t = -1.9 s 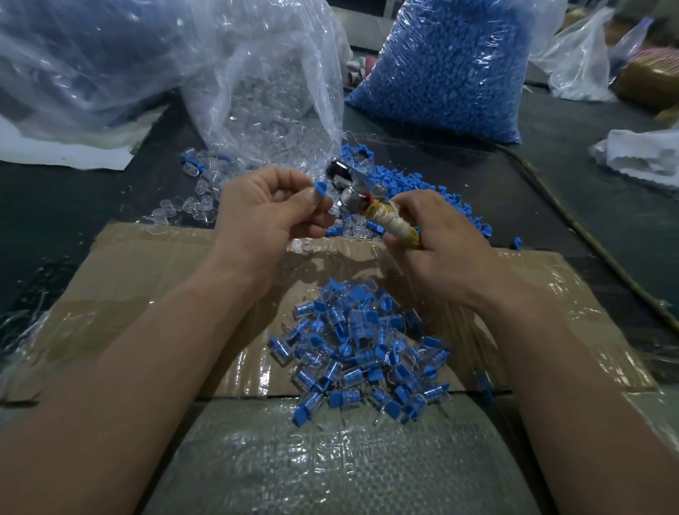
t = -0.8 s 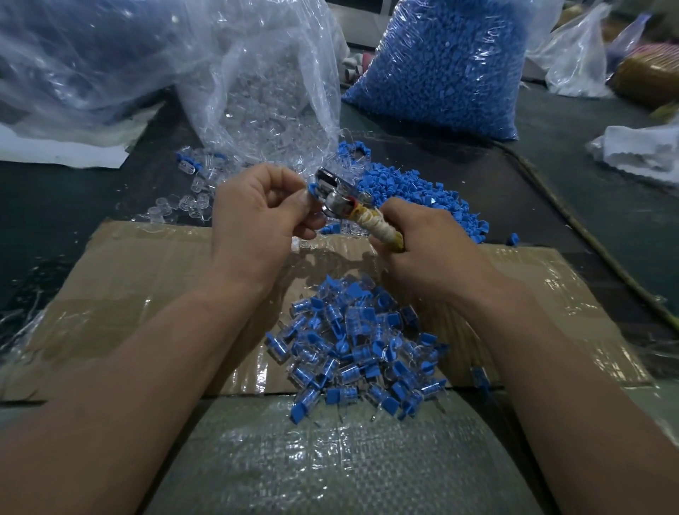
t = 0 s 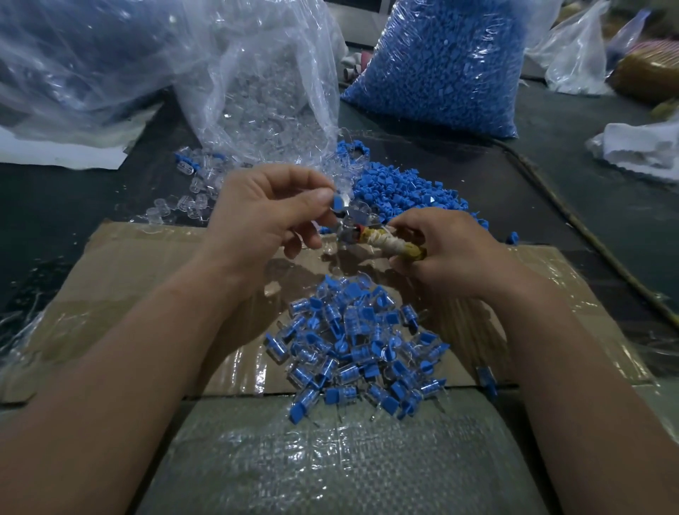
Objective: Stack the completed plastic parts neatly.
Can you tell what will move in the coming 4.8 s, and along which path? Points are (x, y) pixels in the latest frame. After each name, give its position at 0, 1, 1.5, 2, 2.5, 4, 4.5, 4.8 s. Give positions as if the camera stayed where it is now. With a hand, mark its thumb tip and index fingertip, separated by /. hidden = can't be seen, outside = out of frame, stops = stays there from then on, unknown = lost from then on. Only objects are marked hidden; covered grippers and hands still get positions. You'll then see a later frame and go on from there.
crimping pliers with taped handles: (377, 238) (381, 264) (387, 268) stops
clear plastic housing: hidden hidden hidden (282, 204) (305, 194) (347, 220) (352, 223) (354, 226)
left hand: (332, 202)/(335, 199) (284, 194)/(284, 172) (308, 212)/(289, 188) (281, 198)/(281, 176) (308, 202)/(308, 167) (352, 231)/(355, 211) (363, 231)/(367, 211) (347, 231)/(368, 209)
right hand: (383, 260)/(380, 231) (376, 258)/(383, 245) (373, 261)/(385, 248) (377, 255)/(385, 247) (433, 207)/(428, 206) (354, 212)/(362, 215) (342, 236)/(365, 215) (347, 242)/(354, 216)

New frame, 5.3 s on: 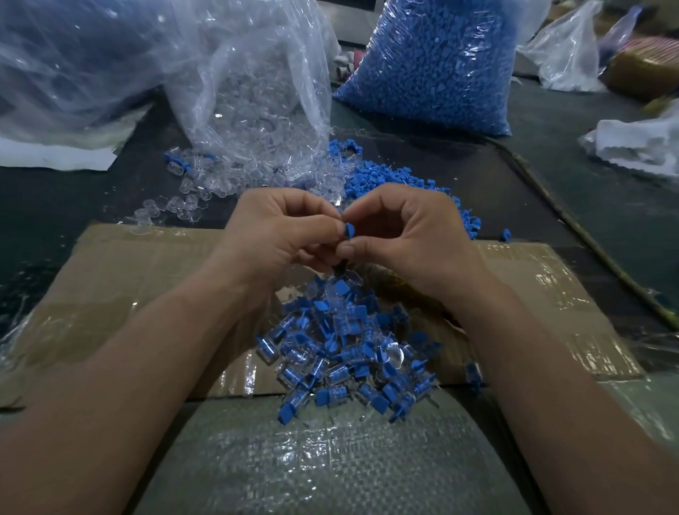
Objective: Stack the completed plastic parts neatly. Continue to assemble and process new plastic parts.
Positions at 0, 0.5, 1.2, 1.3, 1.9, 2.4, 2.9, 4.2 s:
crimping pliers with taped handles: (377, 275) (377, 275) (377, 275) (377, 275) (379, 261) (381, 201) (358, 205) (368, 238)
clear plastic housing: (344, 229) (341, 223) (334, 218) (334, 216) (326, 207) (312, 196) (307, 187) (344, 210)
blue plastic insert: (350, 229) (350, 225) (339, 217) (338, 214) (329, 204) (316, 193) (306, 184) (344, 210)
left hand: (345, 236)/(343, 230) (330, 225)/(340, 222) (337, 228)/(334, 221) (336, 225)/(333, 218) (325, 215)/(323, 207) (315, 204)/(313, 196) (307, 195)/(307, 189) (331, 214)/(338, 203)
right hand: (330, 254)/(335, 219) (343, 234)/(339, 195) (380, 219)/(383, 210) (389, 259)/(391, 244) (391, 285)/(381, 246) (401, 226)/(404, 216) (362, 234)/(372, 215) (371, 257)/(368, 234)

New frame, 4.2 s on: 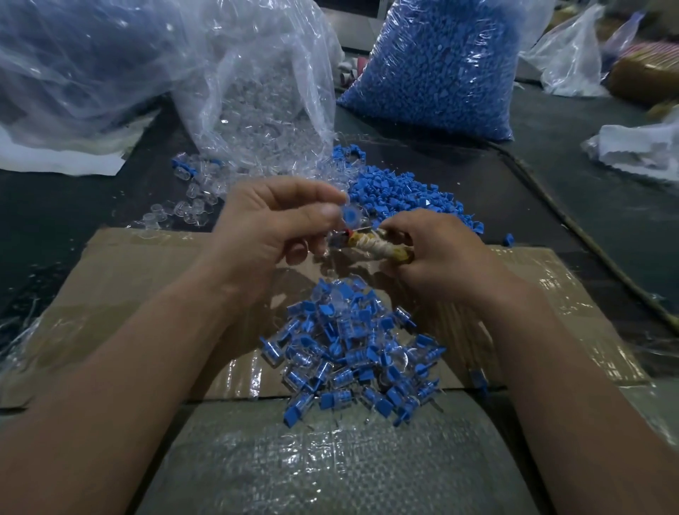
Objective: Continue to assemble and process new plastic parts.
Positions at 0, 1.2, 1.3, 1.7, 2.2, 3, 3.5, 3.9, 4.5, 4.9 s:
crimping pliers with taped handles: (373, 243) (374, 262) (379, 266) stops
clear plastic housing: hidden hidden hidden hidden (293, 188) (332, 215) (344, 213) (344, 217) (348, 217) (348, 221)
blue plastic insert: hidden hidden hidden hidden hidden hidden (378, 213) (360, 213) (355, 217) (355, 221)
left hand: (337, 219)/(343, 208) (316, 216)/(304, 179) (316, 213)/(305, 183) (301, 205)/(303, 199) (289, 189)/(293, 167) (331, 220)/(336, 208) (340, 217)/(342, 212) (342, 224)/(342, 213) (348, 222)/(353, 212) (347, 227)/(348, 221)
right hand: (375, 261)/(372, 239) (363, 274)/(372, 240) (362, 272)/(371, 240) (361, 273)/(370, 241) (384, 219)/(388, 228) (403, 224)/(402, 209) (373, 222)/(377, 207) (358, 216)/(361, 203) (340, 227)/(354, 206) (344, 238)/(345, 199)

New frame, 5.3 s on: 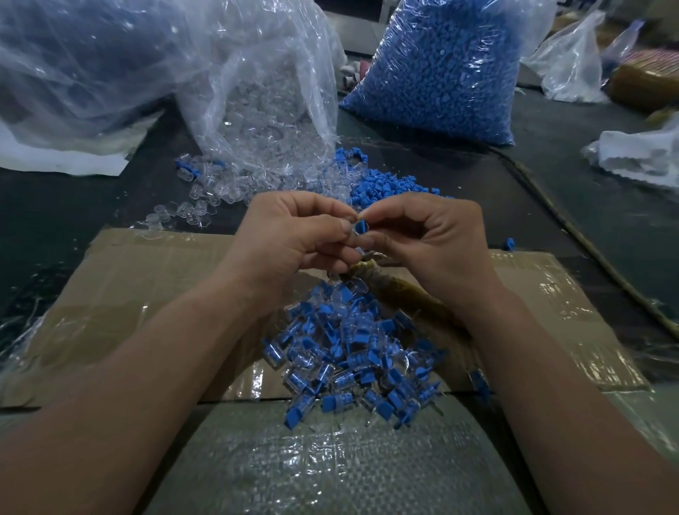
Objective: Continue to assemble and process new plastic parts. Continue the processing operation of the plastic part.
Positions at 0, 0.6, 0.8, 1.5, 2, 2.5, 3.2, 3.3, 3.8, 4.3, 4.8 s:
crimping pliers with taped handles: (384, 279) (384, 279) (384, 279) (382, 271) (381, 245) (384, 202) (366, 215) (366, 215) (362, 216) (386, 223) (388, 262)
clear plastic housing: (354, 227) (356, 230) (353, 231) (334, 213) (322, 201) (314, 192) (319, 189) (318, 188) (315, 187) (326, 193) hidden
blue plastic insert: (362, 227) (361, 230) (358, 231) (338, 209) (325, 198) (316, 189) (316, 187) (316, 186) (312, 186) (330, 190) hidden
left hand: (350, 230)/(355, 223) (358, 237)/(356, 228) (357, 238)/(353, 228) (332, 216)/(332, 209) (323, 206)/(321, 200) (313, 196)/(311, 190) (316, 197)/(317, 192) (315, 198)/(316, 191) (311, 195)/(314, 191) (325, 197)/(317, 192) (366, 256)/(368, 259)
right hand: (353, 234)/(356, 199) (352, 237)/(353, 201) (348, 244)/(349, 214) (397, 297)/(383, 245) (409, 262)/(400, 249) (380, 228)/(390, 222) (366, 240)/(377, 238) (366, 240)/(377, 238) (369, 241)/(373, 237) (394, 251)/(394, 236) (376, 298)/(381, 244)

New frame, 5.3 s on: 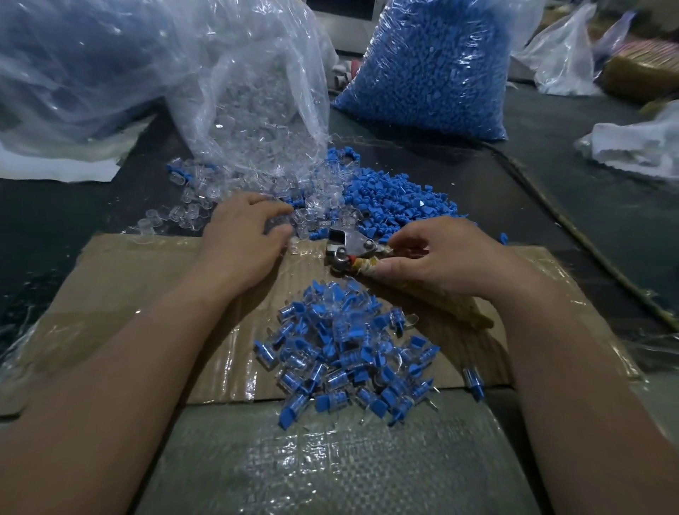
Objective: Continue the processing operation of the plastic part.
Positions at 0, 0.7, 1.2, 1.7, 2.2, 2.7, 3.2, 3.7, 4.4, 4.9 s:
clear plastic housing: hidden (277, 190) (318, 201) (321, 215) (333, 217) (340, 226) (335, 232) (340, 232) (345, 235) (332, 224)
blue plastic insert: hidden hidden hidden hidden (375, 211) (351, 228) (342, 233) (345, 232) (350, 235) (337, 222)
left hand: (286, 219)/(288, 198) (281, 195)/(278, 174) (323, 214)/(319, 196) (323, 227)/(318, 208) (328, 223)/(329, 217) (338, 230)/(337, 223) (335, 235)/(334, 229) (342, 238)/(339, 230) (346, 242)/(342, 236) (332, 231)/(331, 226)
right hand: (371, 267)/(376, 241) (404, 222)/(405, 228) (412, 220)/(410, 204) (410, 217)/(411, 217) (358, 218)/(366, 199) (340, 235)/(339, 212) (333, 246)/(327, 212) (335, 243)/(334, 203) (338, 247)/(338, 217) (397, 308)/(390, 247)

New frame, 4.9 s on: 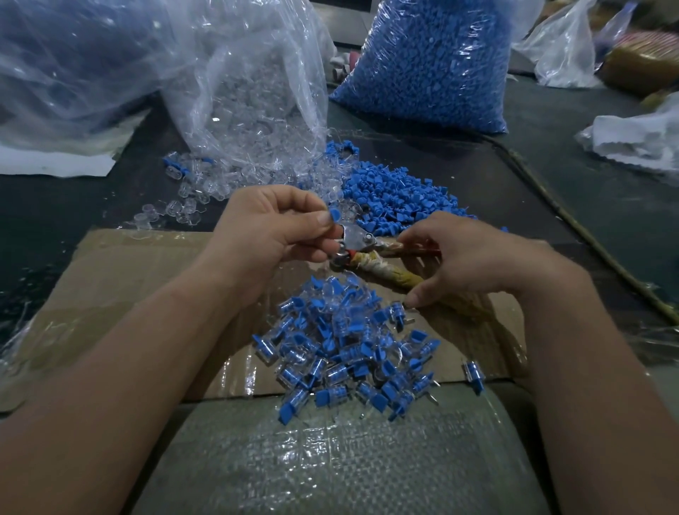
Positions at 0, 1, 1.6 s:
crimping pliers with taped handles: (382, 261) (360, 206) (350, 210)
clear plastic housing: (331, 217) (306, 189) (300, 186)
blue plastic insert: (335, 214) (306, 185) (297, 183)
left hand: (331, 224)/(330, 219) (303, 193)/(303, 188) (297, 189)/(299, 188)
right hand: (396, 301)/(389, 241) (361, 234)/(367, 219) (358, 236)/(364, 229)

